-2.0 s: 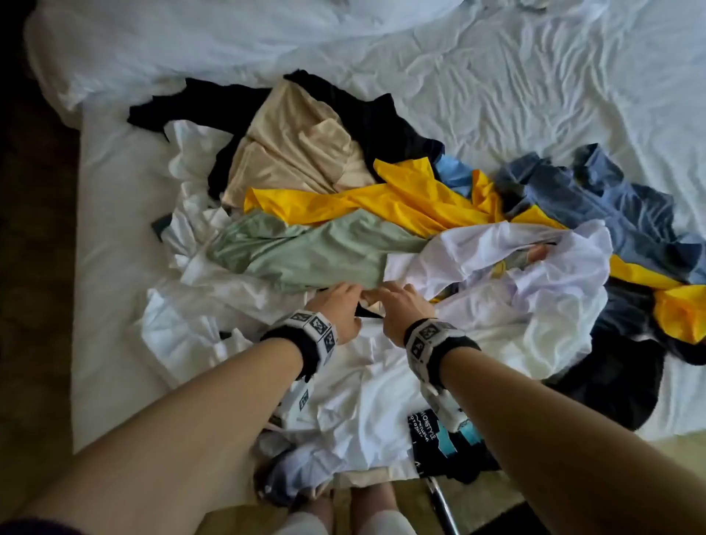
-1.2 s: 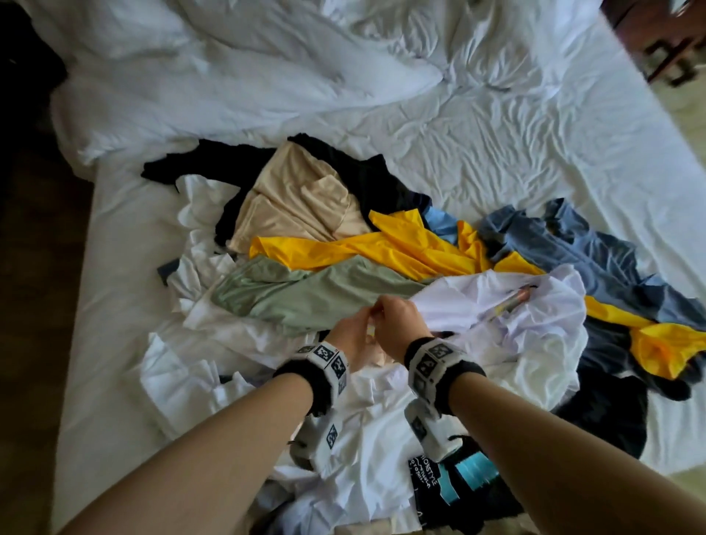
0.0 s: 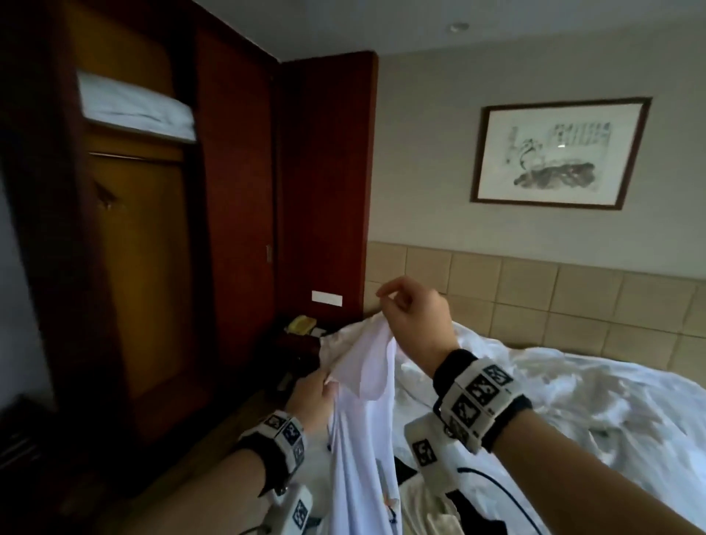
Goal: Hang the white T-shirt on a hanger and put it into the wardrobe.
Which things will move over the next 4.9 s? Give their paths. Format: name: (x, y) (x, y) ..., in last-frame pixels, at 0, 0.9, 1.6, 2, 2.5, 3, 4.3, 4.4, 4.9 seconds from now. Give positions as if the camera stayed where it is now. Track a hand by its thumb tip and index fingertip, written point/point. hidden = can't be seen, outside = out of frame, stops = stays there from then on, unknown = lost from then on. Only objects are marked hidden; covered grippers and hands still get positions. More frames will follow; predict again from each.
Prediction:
white T-shirt with Tigger print: (364, 430) outside outside outside outside outside hidden hidden hidden
left hand: (334, 382)/(338, 391) outside outside outside outside outside unknown
right hand: (391, 298)/(379, 298) outside outside outside outside outside unknown

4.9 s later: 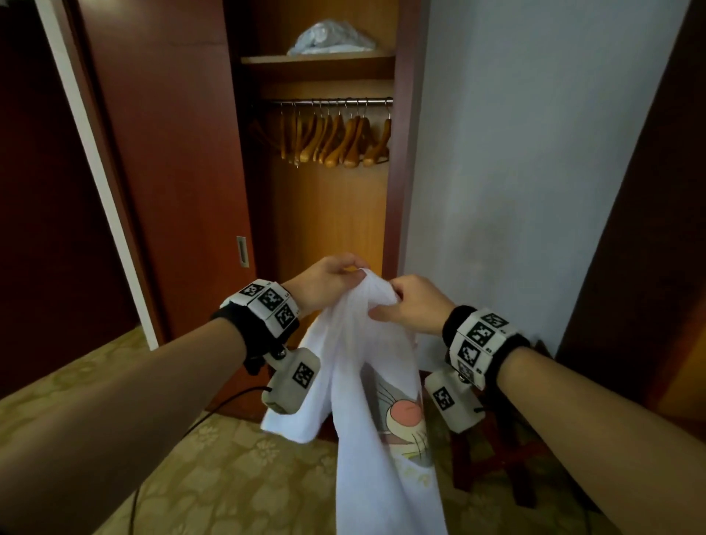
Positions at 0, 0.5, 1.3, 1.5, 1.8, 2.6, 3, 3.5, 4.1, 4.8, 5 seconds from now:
white T-shirt with Tigger print: (370, 403) (338, 387) (391, 411) (395, 408) (394, 419) (362, 386) (339, 354) (301, 283) (318, 242) (332, 216) (329, 215)
left hand: (363, 270)/(373, 275) (332, 235)/(342, 240) (359, 404)/(361, 370) (373, 404)/(366, 396) (409, 320)/(418, 329) (336, 288)/(293, 296) (288, 289)/(264, 289) (280, 229)/(274, 235) (318, 194)/(318, 198) (340, 188)/(344, 190) (337, 188)/(338, 190)
right hand: (368, 313)/(380, 312) (371, 337)/(372, 332) (352, 258)/(353, 267) (381, 253)/(380, 264) (393, 284)/(393, 293) (386, 295)/(421, 299) (368, 268)/(399, 267) (333, 224)/(350, 226) (336, 194)/(347, 199) (372, 151)/(380, 151) (370, 138)/(376, 143)

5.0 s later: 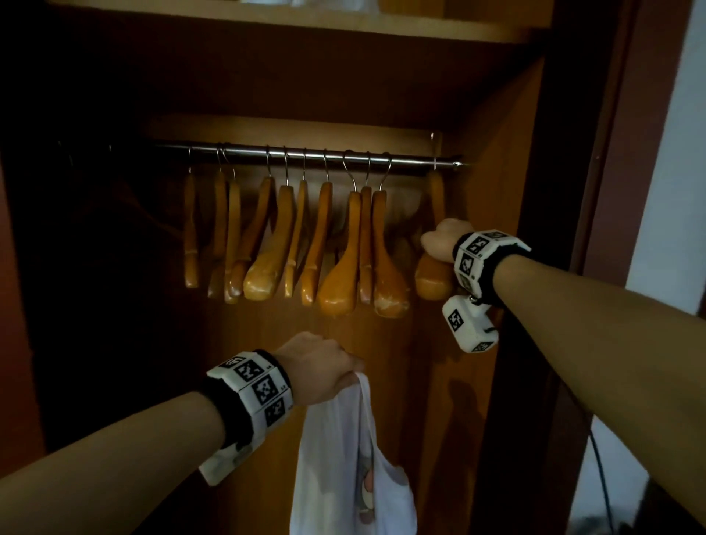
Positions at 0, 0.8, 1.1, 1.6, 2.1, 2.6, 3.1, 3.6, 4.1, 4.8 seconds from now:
white T-shirt with Tigger print: (347, 469) outside outside outside outside outside outside outside outside hidden
wooden hanger: (436, 229) (480, 397) (525, 464) outside hidden outside outside outside outside outside
left hand: (362, 371)/(359, 369) (339, 483)/(336, 477) (367, 521)/(361, 504) outside outside outside outside (409, 533)/(349, 521) outside outside
right hand: (428, 237)/(436, 247) (474, 444)/(473, 409) (530, 500)/(525, 447) outside unknown

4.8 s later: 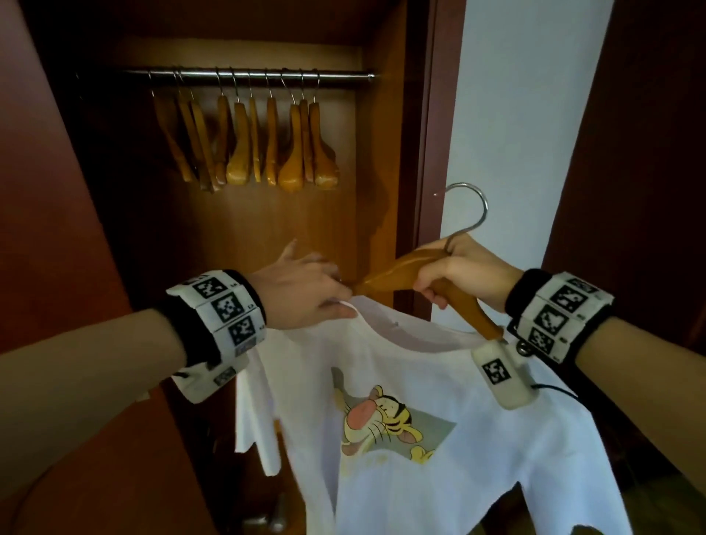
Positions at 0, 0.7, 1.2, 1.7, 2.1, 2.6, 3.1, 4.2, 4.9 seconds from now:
white T-shirt with Tigger print: (408, 430) (369, 451) (337, 444) (313, 410) (313, 412) (328, 435) (367, 416) (403, 406) (415, 416)
wooden hanger: (430, 276) (377, 282) (347, 279) (308, 255) (303, 254) (325, 265) (346, 256) (409, 232) (414, 237)
left hand: (350, 315)/(335, 313) (361, 295)/(345, 297) (331, 292)/(315, 291) (300, 273)/(284, 267) (295, 270)/(281, 261) (314, 283)/(304, 279) (342, 287)/(334, 273) (250, 384)/(244, 369) (281, 359)/(256, 275)
right hand: (416, 285)/(417, 286) (404, 306)/(402, 303) (445, 400)/(440, 370) (456, 464)/(470, 446) (492, 499)/(509, 483) (408, 337)/(430, 269) (351, 272)/(355, 262) (407, 252)/(407, 237) (412, 258)/(409, 243)

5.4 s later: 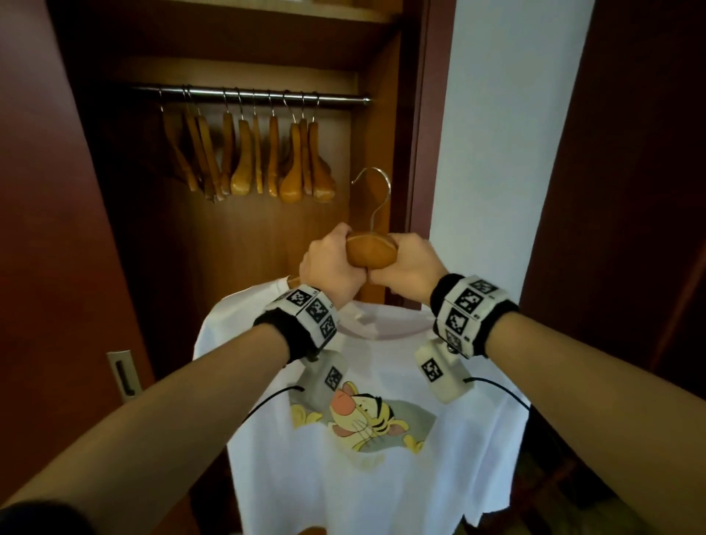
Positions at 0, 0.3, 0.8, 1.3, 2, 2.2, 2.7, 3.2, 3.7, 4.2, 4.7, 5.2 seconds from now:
white T-shirt with Tigger print: (364, 419) (367, 413) (397, 410) (369, 313) (345, 234) (349, 230) (355, 229) (349, 253) stops
wooden hanger: (371, 254) (342, 240) (366, 240) (361, 182) (347, 134) (347, 138) (352, 142) stops
wooden hanger: (320, 163) (320, 163) (320, 163) (320, 163) (320, 163) (320, 163) (320, 163) (319, 158) (319, 162) (324, 147) (346, 164) (415, 242)
left hand: (360, 264)/(359, 239) (335, 254)/(334, 239) (366, 252)/(350, 227) (331, 239)/(324, 201) (319, 180)/(313, 157) (321, 177)/(317, 158) (322, 175)/(321, 163) (320, 181)/(321, 162) (314, 179)/(309, 158) (314, 179)/(309, 159) (322, 182)/(312, 159) (400, 227)/(383, 226)
right hand: (368, 277)/(369, 260) (408, 315)/(417, 295) (448, 318)/(433, 272) (389, 225)/(392, 201) (354, 160)/(365, 144) (354, 162)/(365, 147) (356, 166)/(366, 153) (315, 158)/(323, 159) (314, 176)/(324, 180) (319, 164)/(329, 173) (353, 201)/(364, 196) (453, 319)/(467, 317)

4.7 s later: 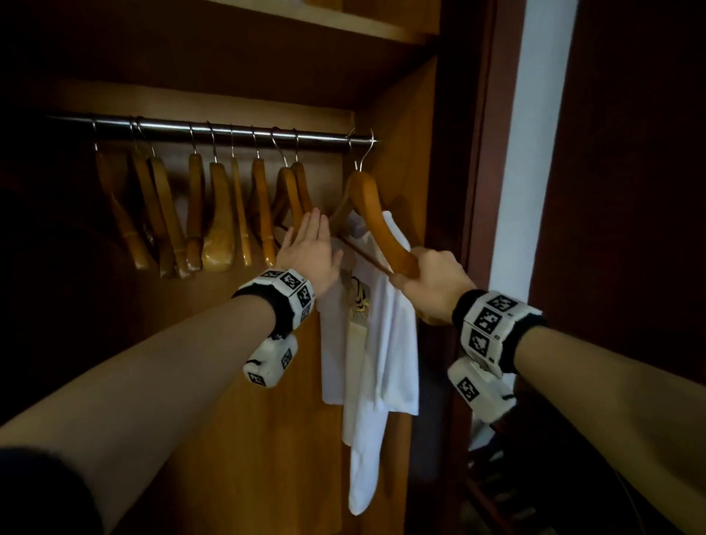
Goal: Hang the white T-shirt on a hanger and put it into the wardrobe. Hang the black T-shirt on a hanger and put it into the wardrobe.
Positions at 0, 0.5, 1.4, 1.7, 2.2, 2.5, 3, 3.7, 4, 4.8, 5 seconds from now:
wooden hanger: (373, 221) (526, 349) hidden hidden hidden hidden hidden hidden hidden hidden hidden
left hand: (339, 245)/(321, 213) (489, 321)/(455, 318) unknown
right hand: (393, 274)/(404, 265) outside unknown

